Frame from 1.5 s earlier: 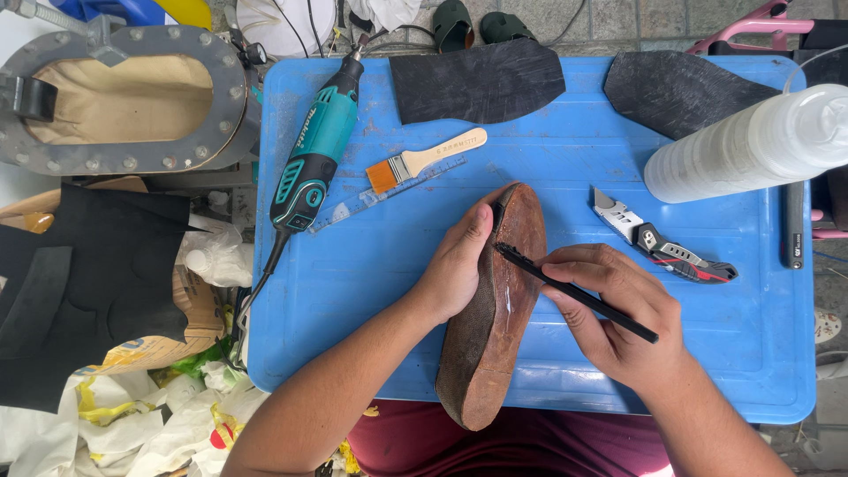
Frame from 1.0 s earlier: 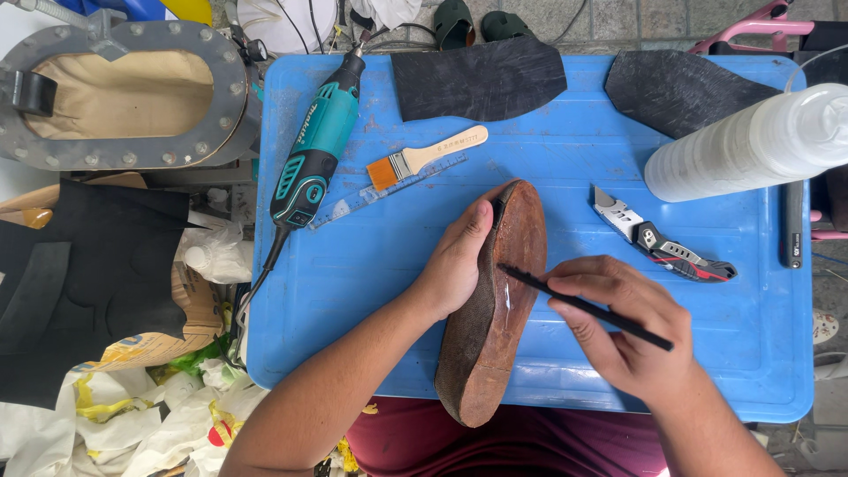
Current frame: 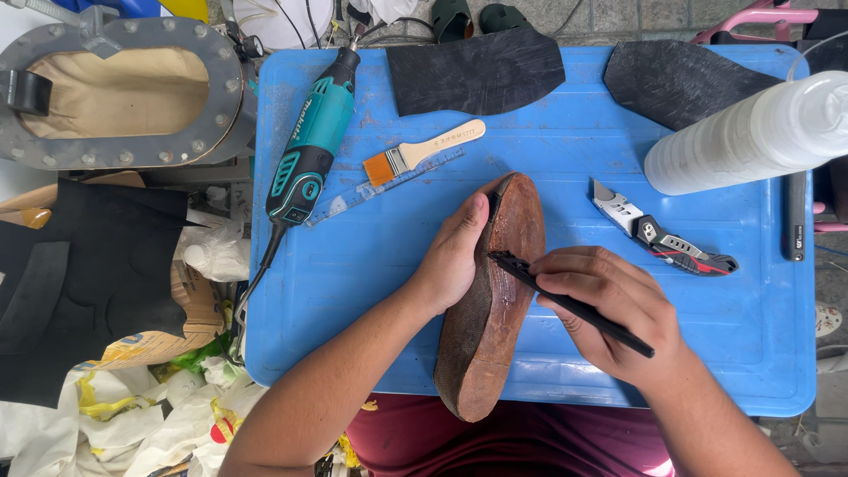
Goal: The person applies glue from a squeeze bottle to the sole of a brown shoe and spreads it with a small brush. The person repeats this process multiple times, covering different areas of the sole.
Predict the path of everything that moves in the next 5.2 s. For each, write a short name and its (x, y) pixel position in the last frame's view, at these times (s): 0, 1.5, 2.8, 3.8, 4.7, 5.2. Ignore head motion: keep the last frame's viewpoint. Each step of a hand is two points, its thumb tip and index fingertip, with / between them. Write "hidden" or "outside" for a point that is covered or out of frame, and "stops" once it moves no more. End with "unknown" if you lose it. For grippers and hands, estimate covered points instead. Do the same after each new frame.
small black brush: (571, 303) (565, 326) (573, 359) (575, 347) (586, 327) (565, 367)
right hand: (541, 300)/(551, 280) (531, 318)/(543, 300) (540, 354)/(552, 336) (545, 339)/(552, 321) (555, 326)/(560, 304) (533, 359)/(546, 341)

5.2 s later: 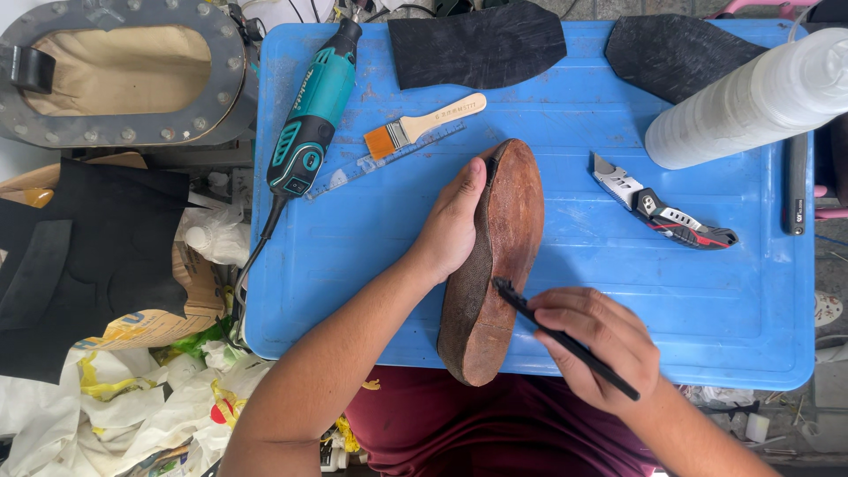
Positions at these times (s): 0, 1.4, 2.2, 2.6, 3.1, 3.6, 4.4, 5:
brown shoe: (492, 261) (548, 259) (497, 239) (503, 228) (502, 229) (496, 227) (488, 232) (485, 231)
small black brush: (566, 338) (756, 228) (687, 218) (672, 198) (682, 201) (685, 270) (670, 272) (665, 269)
white squeeze bottle of glue: (749, 101) (749, 101) (749, 101) (767, 106) (771, 107) (717, 195) (641, 217) (633, 215)
left hand: (475, 160)/(511, 156) (575, 329)/(528, 223) (488, 325)/(436, 235) (462, 308)/(427, 217) (485, 313)/(428, 224) (484, 315)/(439, 235) stops
right hand: (533, 331)/(547, 312) outside/(787, 233) (827, 159)/(691, 131) (821, 143)/(663, 109) (783, 130)/(695, 111) (732, 248)/(689, 172) (613, 243)/(637, 207) (605, 241)/(635, 205)

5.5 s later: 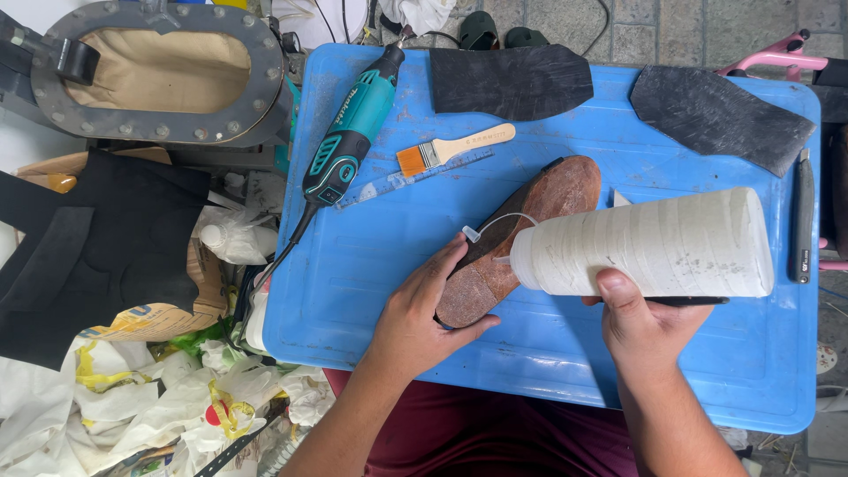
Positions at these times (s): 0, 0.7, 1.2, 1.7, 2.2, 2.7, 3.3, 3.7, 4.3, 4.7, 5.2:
brown shoe: (504, 246) (517, 243) (518, 244) (520, 246) (516, 243) (516, 238) (516, 237) (515, 236) (515, 240) (519, 235) (517, 242)
small black brush: (673, 301) (669, 278) (706, 241) (648, 282) (591, 310) (531, 334) (537, 325) (531, 332) (588, 286) (592, 282) (589, 289)
white squeeze bottle of glue: (643, 246) (696, 216) (760, 152) (750, 155) stops
left hand: (497, 321)/(461, 241) (498, 323)/(461, 242) (499, 322)/(462, 239) (498, 319)/(467, 247) (492, 316)/(464, 243) (490, 315)/(462, 241) (492, 314)/(462, 242) (492, 313)/(462, 241) (495, 345)/(475, 240) (506, 342)/(499, 250) (486, 376)/(442, 288)
right hand: (614, 274)/(641, 242) (734, 222)/(683, 209) (794, 154)/(689, 148) (711, 215)/(662, 212) (566, 296)/(581, 279) (517, 324)/(531, 303) (518, 314)/(532, 296) (515, 318)/(530, 300) (566, 284)/(572, 270) stops

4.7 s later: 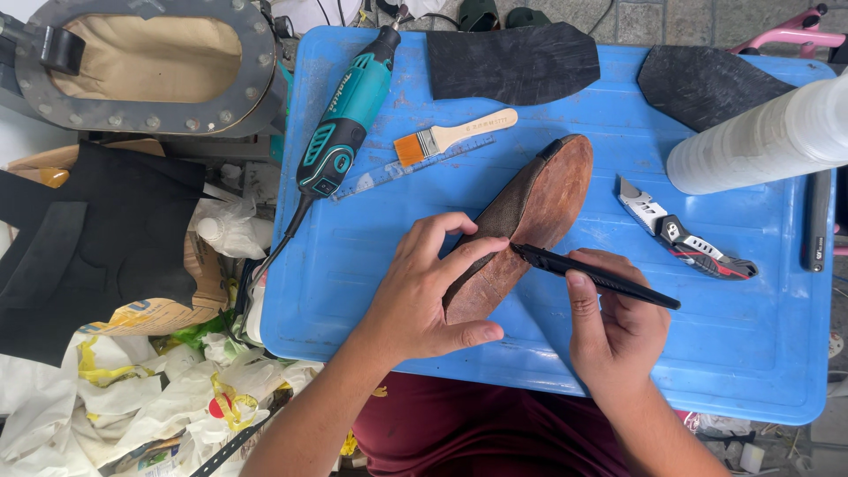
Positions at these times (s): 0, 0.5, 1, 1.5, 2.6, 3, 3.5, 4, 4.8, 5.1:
small black brush: (596, 276) (593, 282) (548, 310) (547, 308) (543, 301) (543, 299) (559, 298) (557, 302) (569, 271) (601, 266)
left hand: (508, 338)/(500, 243) (487, 373)/(442, 283) (485, 318)/(437, 277) (484, 321)/(434, 277) (485, 321)/(429, 275) (486, 321)/(430, 271) stops
right hand: (575, 274)/(581, 260) (570, 278)/(577, 264) (526, 297)/(539, 283) (525, 300)/(534, 285) (521, 292)/(524, 278) (524, 293)/(524, 279) (538, 289)/(539, 278) (542, 294)/(539, 287) (559, 273)/(547, 263) (581, 267)/(574, 256)

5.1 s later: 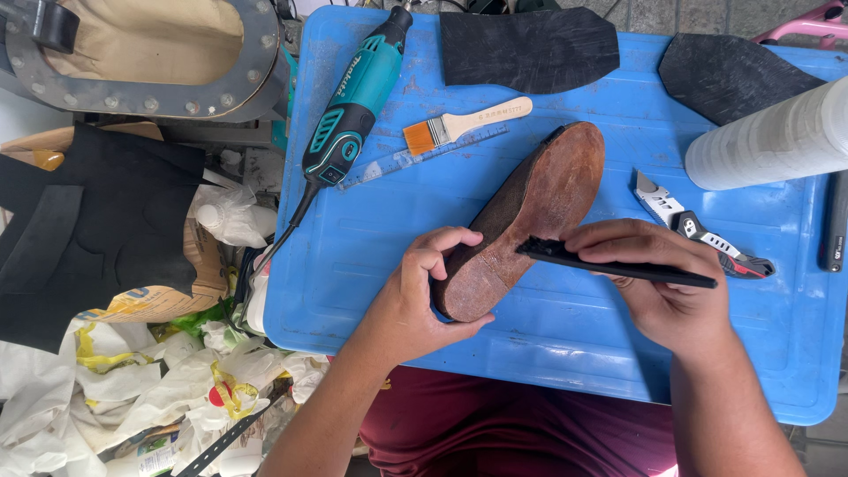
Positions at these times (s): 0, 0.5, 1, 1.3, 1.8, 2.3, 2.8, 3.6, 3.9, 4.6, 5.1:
brown shoe: (523, 221) (519, 234) (539, 237) (520, 232) (511, 240) (513, 240) (510, 242) (503, 240) (499, 235) (537, 228) (531, 231)
small black brush: (617, 265) (729, 298) (722, 218) (709, 254) (656, 255) (650, 249) (647, 250) (652, 256) (653, 261) (733, 247) (723, 235)
white squeeze bottle of glue: (772, 138) (772, 138) (824, 144) (747, 177) (642, 192) (638, 185) (635, 185) (637, 193) (636, 203) (813, 141) (809, 135)
left hand: (495, 320)/(444, 265) (454, 294)/(428, 236) (468, 275)/(451, 211) (469, 268)/(428, 199) (473, 271)/(430, 195) (474, 272)/(431, 194) (473, 271)/(430, 194) (474, 270)/(427, 195) (472, 267)/(426, 194) (476, 270)/(434, 196) (474, 273)/(432, 198)
right hand: (596, 265)/(590, 254) (840, 267)/(815, 250) outside/(772, 114) (733, 200)/(677, 185) (600, 217)/(603, 205) (598, 211)/(599, 202) (590, 214)/(595, 202) (592, 222)/(592, 213) (594, 231)/(597, 221) outside/(740, 139) outside/(693, 151)

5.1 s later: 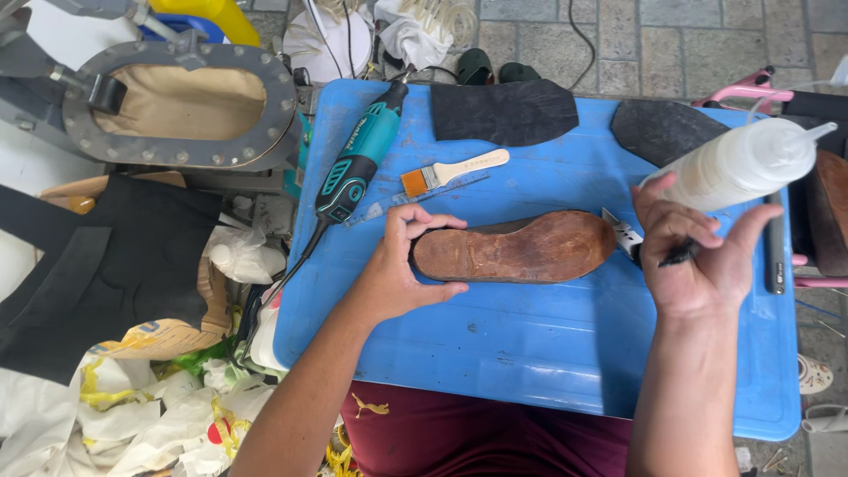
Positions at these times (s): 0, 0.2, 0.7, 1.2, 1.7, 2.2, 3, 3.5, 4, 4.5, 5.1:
brown shoe: (514, 249) (511, 248) (505, 254) (498, 251) (503, 246) (504, 246) (502, 247) (501, 259) (520, 309) (527, 304) (528, 303)
small black brush: (678, 252) (645, 297) (557, 209) (515, 243) (514, 273) (514, 260) (537, 257) (551, 255) (563, 259) (569, 270) (567, 272)
white squeeze bottle of glue: (731, 167) (699, 174) stops
left hand: (466, 289)/(428, 222) (465, 288)/(427, 221) (466, 289)/(425, 221) (466, 287)/(423, 221) (467, 286)/(421, 220) (466, 285)/(420, 221) (467, 284)/(420, 220) (457, 287)/(423, 212) (464, 292)/(486, 216) stops
right hand: (795, 200)/(647, 183) (709, 250)/(640, 239) (565, 210)/(566, 205) (497, 249)/(511, 241) (502, 279)/(504, 262) (496, 265)/(504, 249) (516, 258)/(523, 251) (535, 263)/(531, 253) (548, 272)/(548, 254) (548, 279)/(553, 260) (551, 283)/(551, 267)

